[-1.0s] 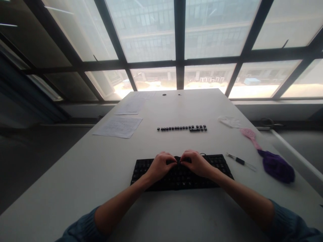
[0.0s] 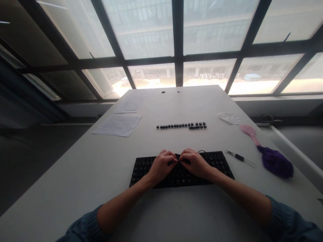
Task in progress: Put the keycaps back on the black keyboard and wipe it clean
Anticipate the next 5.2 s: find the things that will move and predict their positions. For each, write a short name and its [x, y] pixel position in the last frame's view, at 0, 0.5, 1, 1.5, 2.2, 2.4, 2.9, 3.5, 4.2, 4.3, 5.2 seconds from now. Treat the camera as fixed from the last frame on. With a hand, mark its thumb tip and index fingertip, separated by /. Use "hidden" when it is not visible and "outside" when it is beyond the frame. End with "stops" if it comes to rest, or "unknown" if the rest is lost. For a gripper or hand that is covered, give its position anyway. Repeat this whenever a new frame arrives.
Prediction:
black keycap: [191, 128] [191, 128] [191, 128] [191, 128] [191, 128] [191, 128] [191, 128] [190, 127] [183, 155] [183, 156] [185, 160]
black keycap: [194, 128] [194, 128] [194, 128] [194, 128] [194, 128] [194, 128] [194, 128] [194, 126] [190, 152] [190, 153] [189, 158]
left hand: [177, 162]/[178, 164] [178, 162]/[177, 166] [178, 162]/[178, 166] [179, 162]/[178, 166] [179, 163]/[178, 168] [178, 162]/[178, 167] [184, 130]/[184, 129] [190, 127]/[191, 128] [183, 156]/[184, 156] [183, 159]/[185, 158] [185, 162]/[187, 163]
right hand: [182, 161]/[180, 163] [182, 162]/[181, 164] [181, 162]/[182, 166] [181, 163]/[182, 167] [181, 163]/[183, 167] [181, 163]/[182, 166] [201, 128]/[199, 128] [195, 126]/[194, 128] [193, 152]/[191, 153] [193, 155]/[191, 155] [192, 159]/[190, 159]

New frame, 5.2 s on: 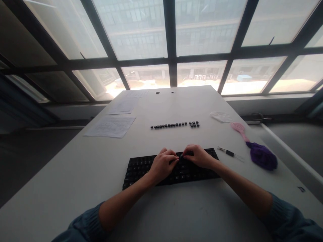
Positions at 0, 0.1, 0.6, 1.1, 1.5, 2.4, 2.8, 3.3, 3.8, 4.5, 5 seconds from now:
black keycap: [191, 126] [191, 126] [191, 126] [191, 126] [191, 126] [191, 126] [191, 125] [190, 153] [190, 154] hidden hidden
black keycap: [195, 126] [195, 126] [195, 126] [195, 126] [195, 126] [194, 125] [194, 125] [193, 153] [193, 154] hidden hidden
left hand: [178, 160]/[180, 162] [178, 160]/[180, 162] [178, 161]/[181, 162] [179, 162]/[180, 164] [178, 157]/[178, 157] [192, 125]/[193, 126] [191, 127]/[192, 127] [189, 154]/[191, 154] [190, 156]/[192, 156] [192, 159]/[192, 161] [194, 160]/[193, 162]
right hand: [185, 157]/[183, 157] [185, 157]/[183, 158] [183, 160]/[184, 163] [184, 160]/[185, 164] [186, 154]/[186, 156] [196, 125]/[195, 127] [195, 125]/[194, 127] [196, 154]/[194, 155] [196, 155]/[193, 156] [195, 157]/[195, 159] [196, 158]/[198, 162]

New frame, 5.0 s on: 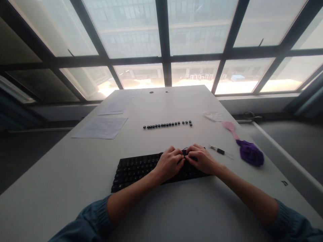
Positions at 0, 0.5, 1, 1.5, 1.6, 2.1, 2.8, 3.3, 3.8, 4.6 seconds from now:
black keycap: [191, 125] [191, 125] [192, 125] [188, 135] [188, 144] [189, 153] hidden hidden hidden hidden
black keycap: [144, 127] [144, 127] [144, 127] [144, 127] [144, 127] [144, 127] [144, 127] [144, 127] [144, 127] [134, 134]
black keycap: [148, 127] [148, 127] [148, 127] [148, 127] [148, 127] [148, 127] [148, 127] [148, 127] [148, 127] [138, 135]
left hand: [185, 160]/[184, 162] [182, 157]/[185, 156] [163, 155]/[166, 156] [135, 152]/[138, 152] [133, 153]/[136, 153] [133, 153]/[136, 154] [134, 153]/[136, 154] [131, 151]/[133, 150] [136, 130]/[137, 128] [134, 134]/[135, 133]
right hand: [187, 158]/[189, 162] [189, 150]/[188, 150] [193, 125]/[190, 126] [189, 135]/[188, 135] [189, 145]/[189, 145] [191, 155]/[190, 156] [190, 156]/[192, 161] [190, 152]/[189, 154] [154, 129]/[153, 130] [139, 135]/[139, 136]

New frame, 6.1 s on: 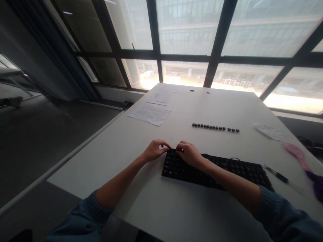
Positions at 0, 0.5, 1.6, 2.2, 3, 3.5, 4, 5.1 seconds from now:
black keycap: [194, 125] [194, 125] [194, 125] [194, 125] [184, 134] [182, 148] [182, 150] hidden
black keycap: [196, 125] [196, 125] [196, 125] [196, 125] [190, 136] [185, 149] [185, 151] hidden
left hand: [169, 149]/[171, 148] [168, 148]/[172, 150] [165, 147]/[170, 145] [190, 124]/[191, 122] [185, 134]/[184, 133] [182, 148]/[182, 148] [182, 150]/[183, 150] [182, 151]/[182, 154]
right hand: [178, 151]/[176, 153] [178, 151]/[177, 153] [184, 148]/[180, 149] [201, 125]/[199, 125] [190, 137]/[190, 137] [186, 150]/[185, 150] [186, 152]/[184, 152] [186, 154]/[186, 157]

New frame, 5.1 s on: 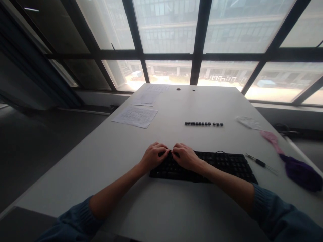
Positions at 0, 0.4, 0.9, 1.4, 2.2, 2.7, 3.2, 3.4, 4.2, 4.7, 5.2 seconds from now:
black keycap: [186, 123] [186, 123] [186, 123] [186, 122] [176, 142] [177, 150] [177, 151] hidden hidden hidden hidden
black keycap: [189, 123] [189, 123] [189, 123] [189, 123] [181, 145] [181, 150] [181, 151] hidden hidden hidden hidden
left hand: [168, 152]/[170, 154] [169, 152]/[169, 155] [171, 138]/[171, 136] [187, 123]/[187, 121] [176, 142]/[176, 142] [176, 150]/[177, 150] [176, 152]/[178, 153] [176, 152]/[178, 154] [177, 148]/[177, 148] [190, 123]/[190, 121] [189, 124]/[189, 123]
right hand: [173, 154]/[173, 157] [173, 154]/[173, 156] [190, 135]/[188, 134] [190, 123]/[188, 123] [181, 145]/[181, 146] [181, 151]/[180, 152] [183, 152]/[181, 154] [181, 152]/[181, 155] [184, 152]/[182, 150] [196, 123]/[194, 123] [193, 125]/[192, 127]

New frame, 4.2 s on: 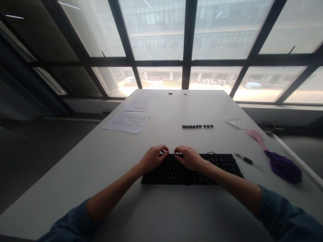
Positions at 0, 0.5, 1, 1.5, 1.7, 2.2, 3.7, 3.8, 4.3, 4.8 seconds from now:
black keycap: [184, 126] [184, 126] [180, 127] [178, 152] [178, 153] [178, 154] hidden hidden hidden hidden
black keycap: [186, 126] [186, 126] [184, 128] [181, 153] [181, 153] [180, 154] hidden hidden hidden hidden
black keycap: [189, 126] [189, 126] [189, 126] [189, 126] [189, 126] [189, 126] [189, 126] [188, 126] [186, 131] [186, 152]
black keycap: [191, 126] [191, 126] [191, 126] [191, 126] [191, 126] [191, 126] [191, 126] [191, 126] [190, 130] [191, 153]
left hand: [168, 153]/[169, 152] [182, 126]/[182, 125] [181, 127]/[181, 127] [178, 152]/[178, 153] [178, 153]/[179, 153] [178, 155]/[180, 155] [187, 126]/[188, 125] [189, 126]/[189, 125] [186, 131]/[187, 131] [185, 153]/[187, 153]
right hand: [176, 156]/[174, 154] [187, 126]/[186, 126] [185, 128]/[184, 130] [182, 153]/[181, 153] [182, 153]/[181, 153] [182, 155]/[180, 156] [193, 125]/[192, 125] [192, 125]/[191, 126] [191, 130]/[190, 131] [192, 153]/[191, 154]

